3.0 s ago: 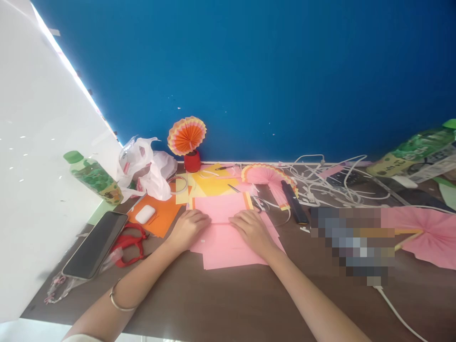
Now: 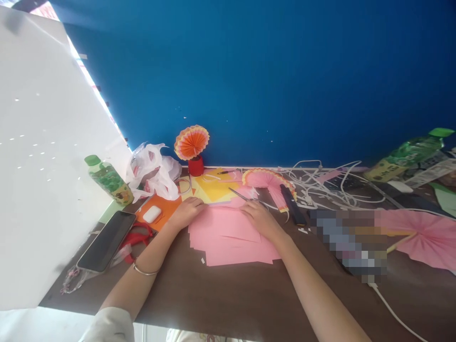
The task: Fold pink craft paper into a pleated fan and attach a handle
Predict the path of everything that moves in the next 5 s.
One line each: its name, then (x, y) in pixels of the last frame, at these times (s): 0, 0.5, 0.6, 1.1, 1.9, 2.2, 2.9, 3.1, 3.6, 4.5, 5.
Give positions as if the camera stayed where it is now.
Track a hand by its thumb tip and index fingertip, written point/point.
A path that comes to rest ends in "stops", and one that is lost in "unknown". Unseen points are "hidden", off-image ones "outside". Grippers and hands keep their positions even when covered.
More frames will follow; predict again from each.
left hand: (201, 208)/(207, 207) (201, 209)/(206, 210) (201, 210)/(205, 211) (201, 211)/(201, 214) (222, 222)/(216, 207) (223, 224)/(222, 209) (225, 227)/(221, 209) (225, 224)/(222, 209) (218, 218)/(220, 212) (209, 212)/(214, 210) (212, 217)/(216, 218)
right hand: (246, 210)/(239, 213) (254, 216)/(243, 216) (255, 217)/(243, 217) (250, 219)/(243, 219) (239, 225)/(238, 213) (227, 223)/(226, 206) (228, 226)/(233, 209) (227, 227)/(233, 210) (245, 217)/(244, 219) (257, 219)/(246, 216) (239, 223)/(233, 222)

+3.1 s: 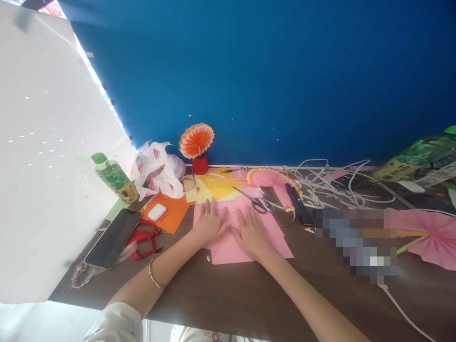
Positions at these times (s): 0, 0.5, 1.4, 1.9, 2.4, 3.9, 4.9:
left hand: (229, 224)/(226, 208) (222, 217)/(224, 211) (214, 211)/(218, 209) (216, 216)/(220, 217) (212, 218)/(214, 220) (208, 211)/(200, 212) (236, 236)/(233, 214)
right hand: (231, 226)/(237, 209) (250, 217)/(248, 218) (263, 218)/(251, 215) (244, 222)/(237, 222) (243, 223)/(241, 226) (244, 219)/(253, 218) (251, 215)/(257, 222)

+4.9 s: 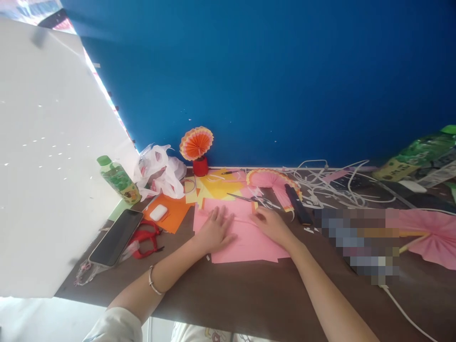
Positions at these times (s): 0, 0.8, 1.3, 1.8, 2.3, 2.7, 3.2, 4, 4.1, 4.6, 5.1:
left hand: (235, 236)/(233, 214) (236, 236)/(234, 215) (236, 236)/(235, 215) (232, 236)/(234, 216) (226, 235)/(225, 209) (225, 234)/(224, 212) (210, 214)/(215, 208) (210, 213)/(208, 216) (209, 211)/(208, 216) (213, 213)/(210, 220) (209, 216)/(200, 219)
right hand: (250, 214)/(256, 222) (250, 214)/(260, 223) (249, 215)/(247, 207) (230, 232)/(234, 212) (227, 233)/(234, 211) (231, 232)/(243, 213) (247, 221)/(241, 213) (249, 214)/(244, 215) (250, 213)/(246, 215) (250, 215)/(249, 217) (251, 219)/(250, 223)

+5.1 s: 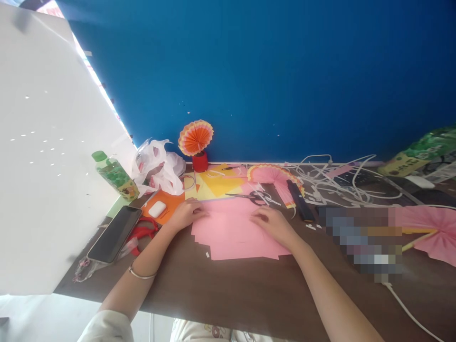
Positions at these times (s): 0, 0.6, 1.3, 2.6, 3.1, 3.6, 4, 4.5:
left hand: (209, 213)/(200, 216) (205, 210)/(200, 211) (196, 206)/(202, 207) (206, 206)/(204, 205) (211, 212)/(212, 210) (210, 210)/(213, 212) (213, 214)/(215, 212) (221, 217)/(222, 209)
right hand: (252, 216)/(252, 220) (254, 213)/(252, 218) (260, 214)/(250, 213) (252, 213)/(250, 215) (254, 212)/(250, 214) (244, 215)/(242, 213) (245, 214)/(243, 216) (243, 215)/(241, 218)

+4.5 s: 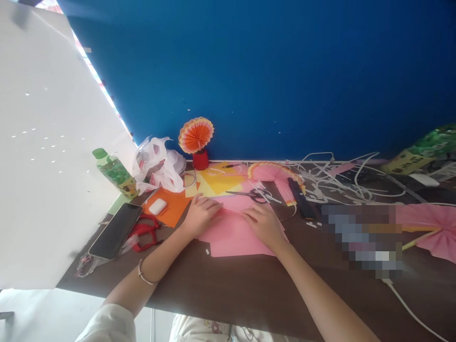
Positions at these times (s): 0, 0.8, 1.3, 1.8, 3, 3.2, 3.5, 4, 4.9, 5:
left hand: (221, 214)/(222, 206) (222, 214)/(221, 215) (218, 214)/(219, 216) (224, 217)/(222, 216) (217, 216)/(215, 216) (216, 215)/(214, 216) (209, 207)/(215, 207) (212, 212)/(216, 212) stops
right hand: (243, 212)/(240, 216) (240, 215)/(241, 218) (247, 211)/(247, 215) (236, 217)/(235, 220) (249, 212)/(247, 215) (250, 212)/(247, 215) (253, 210)/(246, 209) (243, 217)/(240, 219) (237, 219)/(237, 222) (239, 219)/(239, 222)

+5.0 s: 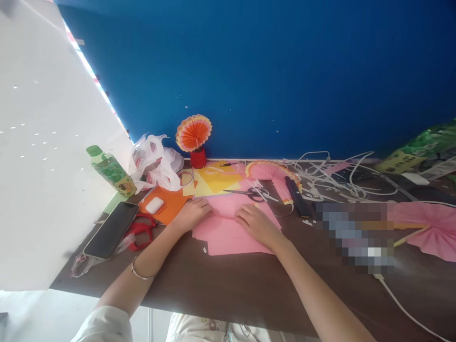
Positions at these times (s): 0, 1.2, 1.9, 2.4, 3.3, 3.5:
left hand: (211, 212)/(211, 212) (203, 201)/(201, 204) (210, 209)/(212, 209) stops
right hand: (237, 218)/(237, 221) (246, 211)/(247, 217) (245, 210)/(239, 213) (234, 212)/(225, 212) stops

